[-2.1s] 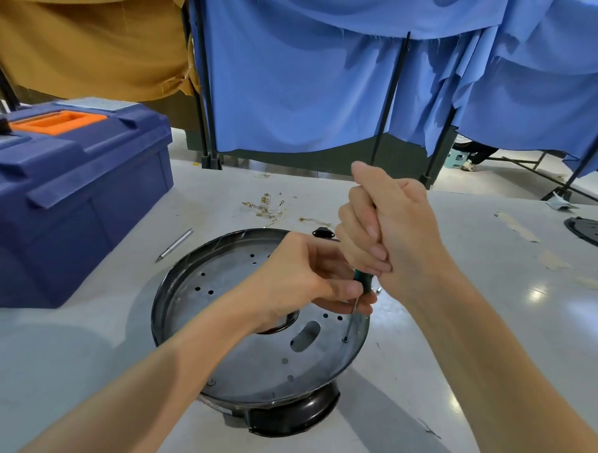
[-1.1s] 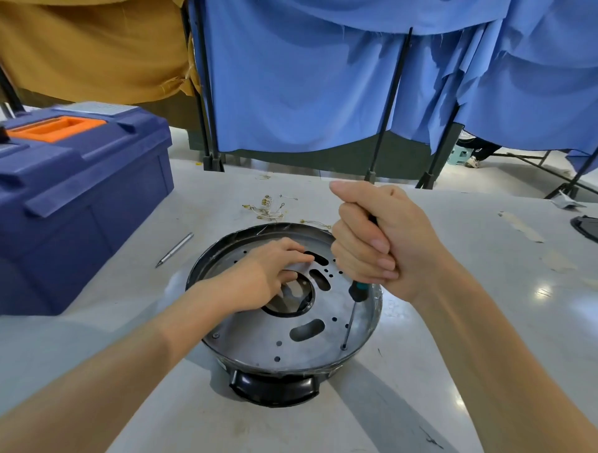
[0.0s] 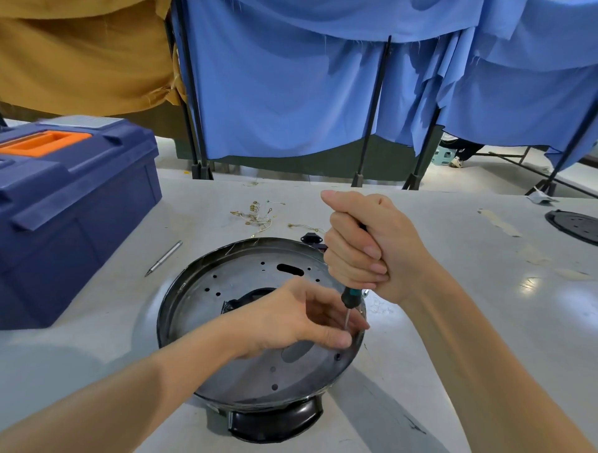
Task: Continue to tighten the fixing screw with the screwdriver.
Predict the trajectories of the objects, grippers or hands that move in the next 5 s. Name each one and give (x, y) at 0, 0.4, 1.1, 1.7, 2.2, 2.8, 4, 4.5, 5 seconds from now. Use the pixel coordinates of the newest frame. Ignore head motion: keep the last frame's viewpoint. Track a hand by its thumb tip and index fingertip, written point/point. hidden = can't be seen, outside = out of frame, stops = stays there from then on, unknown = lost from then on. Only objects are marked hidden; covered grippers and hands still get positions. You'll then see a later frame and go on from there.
left hand: (349, 341)/(359, 324) (355, 319)/(361, 326) (345, 331)/(340, 332) (354, 328)/(353, 333) (352, 330)/(349, 330) (357, 321)/(360, 331) (351, 334)/(351, 326) (342, 329)/(338, 325) (351, 325)/(346, 328)
right hand: (324, 197)/(376, 253) (355, 191)/(365, 250) (304, 187)/(363, 248) (314, 196)/(362, 259) (317, 185)/(330, 248) (330, 183)/(339, 253) (390, 200)/(360, 263) (322, 189)/(351, 251) (298, 181)/(361, 246)

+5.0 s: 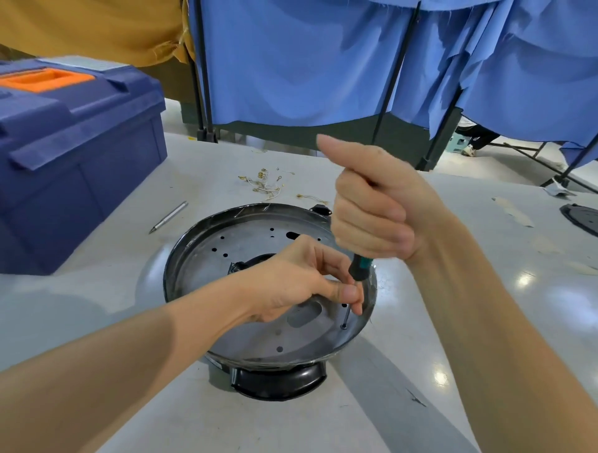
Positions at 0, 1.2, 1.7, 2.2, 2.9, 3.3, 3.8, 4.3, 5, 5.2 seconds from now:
teal-handled screwdriver: (361, 265) (368, 261) (368, 262) (365, 262) (367, 265) (368, 260) (361, 260) (377, 277) (376, 270) (379, 270)
left hand: (362, 295)/(356, 298) (361, 287)/(359, 290) (360, 290)/(358, 292) (371, 285)/(373, 268) (362, 281)/(372, 270) (363, 276)/(380, 260) (365, 274)/(383, 271) (379, 280)/(392, 282) (381, 303)/(389, 284) (375, 293)/(386, 290)
right hand: (326, 133)/(392, 208) (373, 120)/(358, 203) (394, 134)/(372, 216) (413, 145)/(372, 216) (396, 141)/(367, 226) (376, 132)/(388, 211) (333, 142)/(381, 211) (418, 168)/(386, 238) (410, 165)/(405, 224) (391, 157)/(390, 230)

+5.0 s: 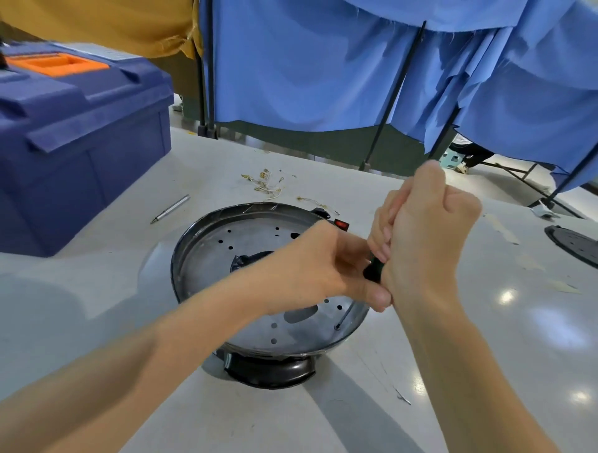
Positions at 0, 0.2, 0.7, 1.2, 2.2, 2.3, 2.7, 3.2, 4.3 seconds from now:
teal-handled screwdriver: (375, 271) (378, 270) (355, 268) (371, 272) (417, 321) (414, 322) (431, 311) (406, 251) (364, 261)
left hand: (377, 302)/(385, 285) (372, 293)/(383, 291) (360, 282)/(378, 276) (356, 316)/(371, 290) (334, 294)/(348, 281) (335, 299)/(350, 289) (337, 325)/(348, 306) (336, 329)/(346, 310) (338, 329)/(342, 310)
right hand: (412, 176)/(406, 229) (397, 167)/(392, 234) (370, 154)/(367, 227) (445, 165)/(388, 231) (368, 272)/(347, 268) (363, 273)/(343, 268) (371, 227)/(368, 247) (452, 140)/(444, 173) (377, 215)/(347, 212)

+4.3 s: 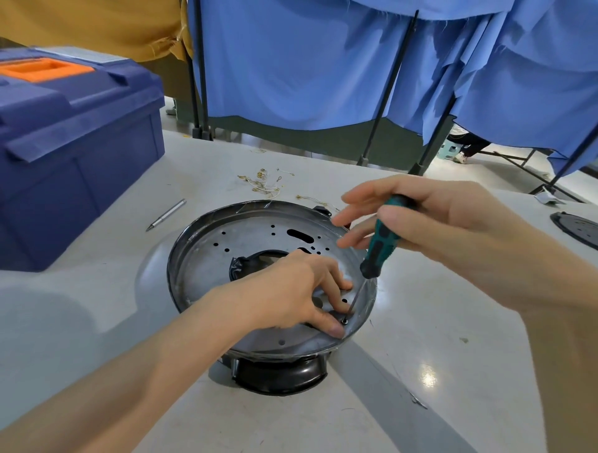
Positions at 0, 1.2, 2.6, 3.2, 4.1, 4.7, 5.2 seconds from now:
teal-handled screwdriver: (373, 262) (374, 260) (372, 257) (379, 255) (383, 257) (390, 255) (395, 263)
right hand: (384, 213)/(351, 210) (368, 236)/(349, 190) (357, 219)/(358, 187) (363, 207)/(374, 195) (411, 180)/(381, 209) (404, 184)/(392, 203) (383, 199)/(403, 225)

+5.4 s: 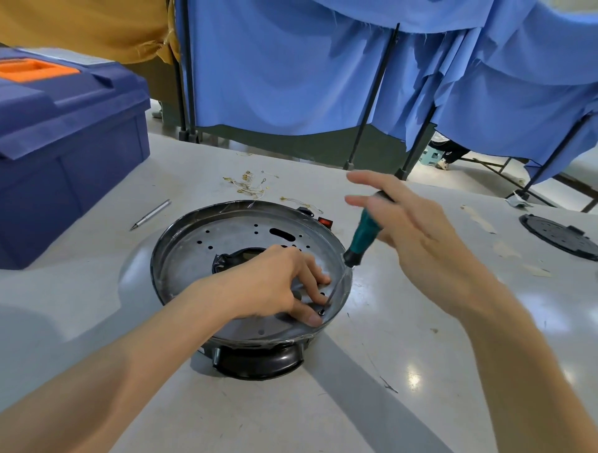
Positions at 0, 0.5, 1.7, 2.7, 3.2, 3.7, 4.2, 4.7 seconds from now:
teal-handled screwdriver: (355, 252) (345, 250) (349, 253) (343, 251) (333, 260) (344, 251) (344, 254) (350, 251)
left hand: (322, 323)/(328, 304) (323, 323)/(327, 305) (324, 326)/(329, 292) (321, 323)/(328, 282) (325, 324)/(325, 294) (324, 325)/(331, 293) (321, 324)/(328, 283) (324, 321)/(330, 293)
right hand: (363, 198)/(341, 192) (329, 202)/(336, 188) (329, 209)/(349, 208) (328, 215)/(332, 187) (311, 209)/(340, 222) (331, 222)/(353, 196) (338, 236)/(327, 176) (335, 218)/(331, 178)

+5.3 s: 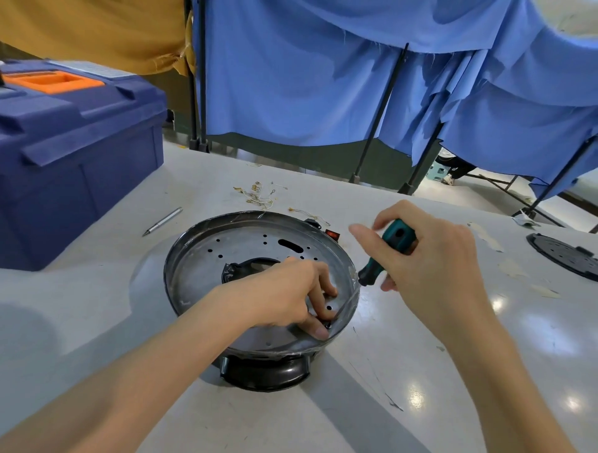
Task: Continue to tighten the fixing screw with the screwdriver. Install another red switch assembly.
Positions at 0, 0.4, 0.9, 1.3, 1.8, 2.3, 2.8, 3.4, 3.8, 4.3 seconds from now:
teal-handled screwdriver: (370, 272) (367, 274) (355, 270) (351, 270) (412, 254) (401, 325) (416, 313) (414, 282) (381, 268) (370, 268)
round metal cooker base with black handle: (262, 290) (261, 290) (261, 290) (262, 289) (261, 290) (263, 291) (261, 294) (247, 304) stops
left hand: (330, 335)/(334, 315) (328, 338)/(336, 309) (331, 337)/(333, 320) (329, 341)/(336, 301) (329, 336)/(335, 316) (334, 314)/(337, 299) (304, 244)/(307, 230) (286, 227)/(256, 229) (302, 229)/(281, 238) (301, 229)/(282, 235)
right hand: (358, 227)/(372, 229) (357, 224)/(376, 243) (338, 212)/(343, 239) (359, 176)/(363, 238) (461, 156)/(438, 212) (356, 285)/(338, 282) (346, 265)/(347, 275) (351, 249)/(357, 261) (355, 257)/(361, 262) (359, 265)/(366, 265)

